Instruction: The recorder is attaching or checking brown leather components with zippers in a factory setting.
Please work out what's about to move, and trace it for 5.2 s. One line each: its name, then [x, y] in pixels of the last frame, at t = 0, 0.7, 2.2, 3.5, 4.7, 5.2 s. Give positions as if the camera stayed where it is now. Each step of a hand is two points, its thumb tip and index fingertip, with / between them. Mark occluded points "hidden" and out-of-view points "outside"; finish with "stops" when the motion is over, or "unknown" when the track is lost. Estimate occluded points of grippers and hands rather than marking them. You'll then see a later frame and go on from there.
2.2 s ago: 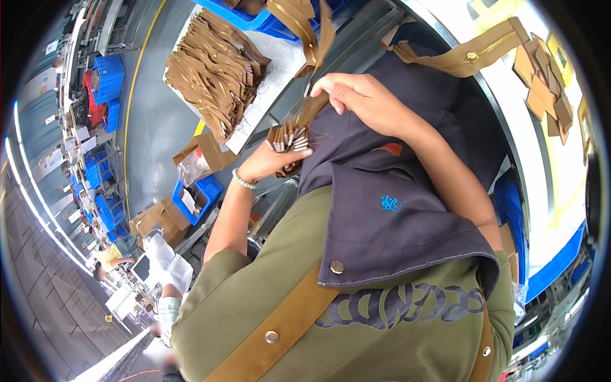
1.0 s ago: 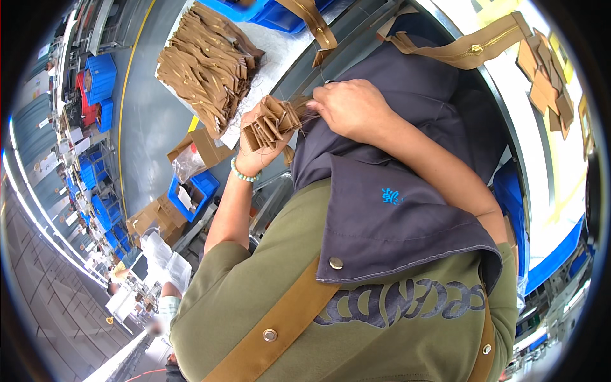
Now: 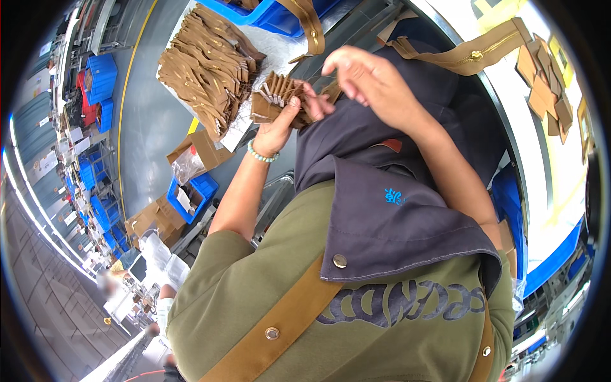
bundle of brown zippers with leather tabs: [279, 99] [281, 131] [280, 146] [153, 32] [228, 35] [235, 33]
left hand: [299, 98]/[313, 93] [302, 147]/[299, 139] [303, 163]/[291, 143] [162, 11]/[159, 7] [243, 52]/[234, 44] [245, 46]/[245, 46]
right hand: [340, 59]/[324, 76] [309, 101]/[317, 92] [303, 123]/[306, 120] [318, 80]/[334, 82] [321, 76]/[337, 79] [323, 75]/[340, 78]

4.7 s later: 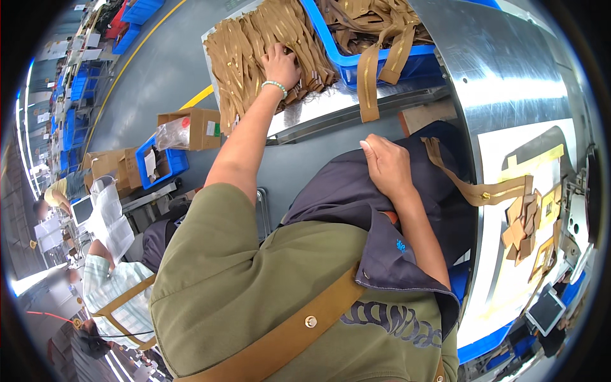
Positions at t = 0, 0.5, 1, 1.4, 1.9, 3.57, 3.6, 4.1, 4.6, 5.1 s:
bundle of brown zippers with leather tabs: hidden hidden hidden hidden hidden [338, 159] [337, 161] [344, 129] [413, 135] [398, 237]
left hand: [296, 69]/[293, 57] [301, 65]/[300, 64] [306, 51]/[303, 49] [326, 82]/[320, 57] [342, 111]/[355, 93] [331, 167]/[307, 157] [333, 171]/[310, 160] [369, 114]/[355, 115] [415, 124]/[430, 107] [387, 247]/[396, 236]
right hand: [364, 143]/[372, 151] [365, 143]/[375, 151] [362, 143]/[372, 151] [362, 144]/[371, 151] [370, 151]/[377, 159] [371, 151]/[380, 155] [371, 149]/[380, 154] [401, 149]/[400, 163] [437, 145]/[424, 166] [487, 167]/[453, 143]

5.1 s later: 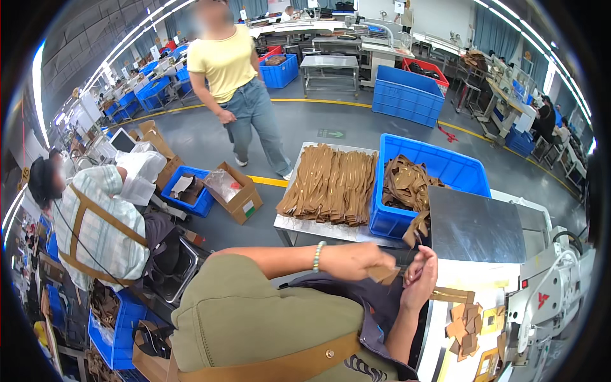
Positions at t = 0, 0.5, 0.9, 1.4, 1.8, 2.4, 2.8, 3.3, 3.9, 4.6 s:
bundle of brown zippers with leather tabs: [384, 274] [388, 277] [381, 255] [375, 275] [363, 255] [350, 262] [357, 242] [358, 271] [347, 258] [354, 257]
small thread snips: hidden hidden hidden [390, 272] [408, 290] [405, 288] [404, 287] [401, 286] hidden hidden
left hand: [376, 279]/[382, 274] [384, 294]/[384, 281] [386, 260]/[384, 251] [379, 274]/[397, 270] [369, 259]/[369, 265] [352, 268]/[350, 259] [371, 245]/[374, 246] [362, 274]/[366, 273] [350, 258]/[349, 252] [364, 258]/[358, 252]
right hand: [436, 257]/[422, 247] [393, 286]/[391, 287] [384, 270]/[382, 278] [396, 271]/[389, 279] [421, 272]/[407, 270] [365, 270]/[365, 276] [377, 268]/[376, 281] [412, 268]/[397, 270] [361, 271]/[362, 273] [370, 267]/[374, 272]

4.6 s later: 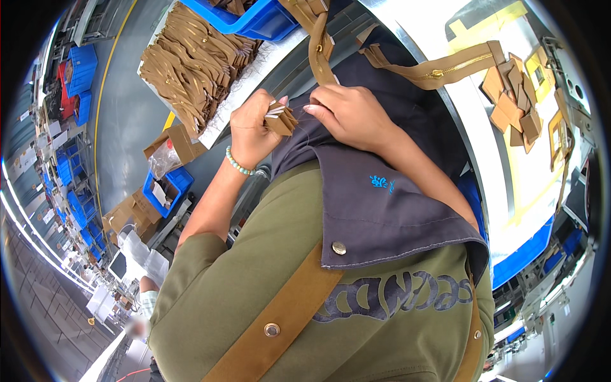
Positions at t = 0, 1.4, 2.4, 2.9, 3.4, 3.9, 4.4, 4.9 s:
bundle of brown zippers with leather tabs: [280, 119] [277, 121] [251, 110] [155, 157] [277, 94] [311, 85] [294, 135] [268, 122]
left hand: [291, 105]/[275, 112] [285, 114]/[286, 102] [265, 102]/[268, 107] [86, 183]/[104, 174] [302, 75]/[306, 62] [328, 88]/[340, 71] [300, 145]/[303, 131] [272, 113]/[275, 104]
right hand: [309, 111]/[322, 107] [334, 75]/[324, 82] [315, 88]/[324, 87] [334, 70]/[339, 71] [327, 86]/[332, 93] [338, 72]/[326, 83] [302, 103]/[295, 98] [304, 98]/[321, 94]

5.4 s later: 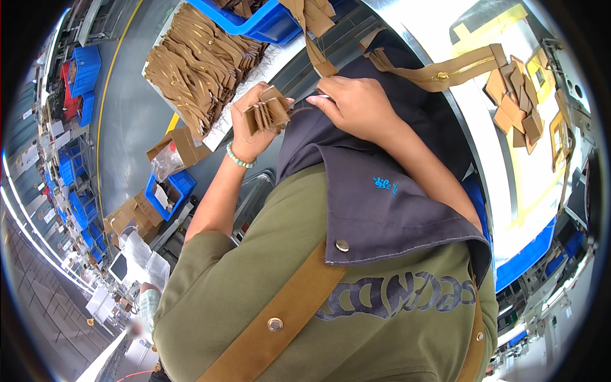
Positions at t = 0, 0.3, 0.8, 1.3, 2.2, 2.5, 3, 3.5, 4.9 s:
bundle of brown zippers with leather tabs: [267, 112] [272, 105] [314, 92] [284, 151] [270, 112] [258, 107] [266, 117] [272, 121] [284, 130]
small thread snips: [320, 96] [323, 89] [328, 75] hidden hidden hidden hidden hidden hidden
left hand: [290, 102]/[278, 100] [291, 91]/[294, 77] [321, 89]/[323, 69] [284, 143]/[283, 128] [286, 111]/[285, 100] [269, 97]/[270, 90] [286, 119]/[288, 112] [293, 146]/[287, 113] [287, 135]/[293, 122]
right hand: [313, 96]/[328, 96] [317, 93]/[334, 97] [327, 85]/[334, 95] [333, 82]/[320, 82] [310, 114]/[326, 111] [312, 106]/[326, 109] [311, 104]/[302, 102] [310, 114]/[323, 119] [306, 106]/[306, 100]

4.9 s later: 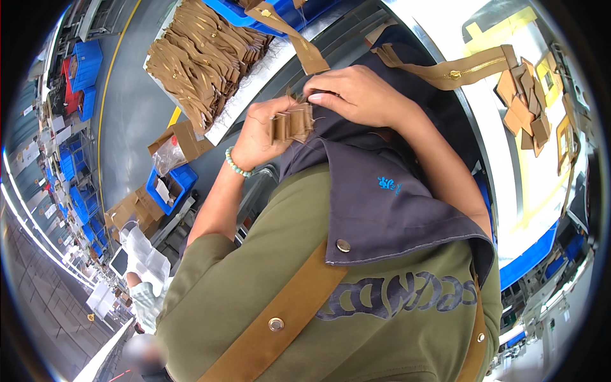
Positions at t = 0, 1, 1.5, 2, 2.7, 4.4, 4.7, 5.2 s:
bundle of brown zippers with leather tabs: [291, 124] [288, 78] [296, 135] [263, 97] [342, 54] [249, 93] [262, 102] [274, 122]
left hand: [293, 129]/[301, 116] [315, 83]/[326, 76] [312, 158]/[314, 137] [280, 87]/[278, 77] [346, 49]/[359, 16] [267, 88]/[262, 86] [280, 107]/[273, 91] [285, 135]/[283, 117]
right hand: [315, 99]/[314, 94] [346, 72]/[343, 89] [311, 101]/[304, 95] [320, 84]/[334, 86] [362, 57]/[368, 92] [288, 75]/[306, 89] [300, 101]/[315, 98] [308, 110]/[322, 105]

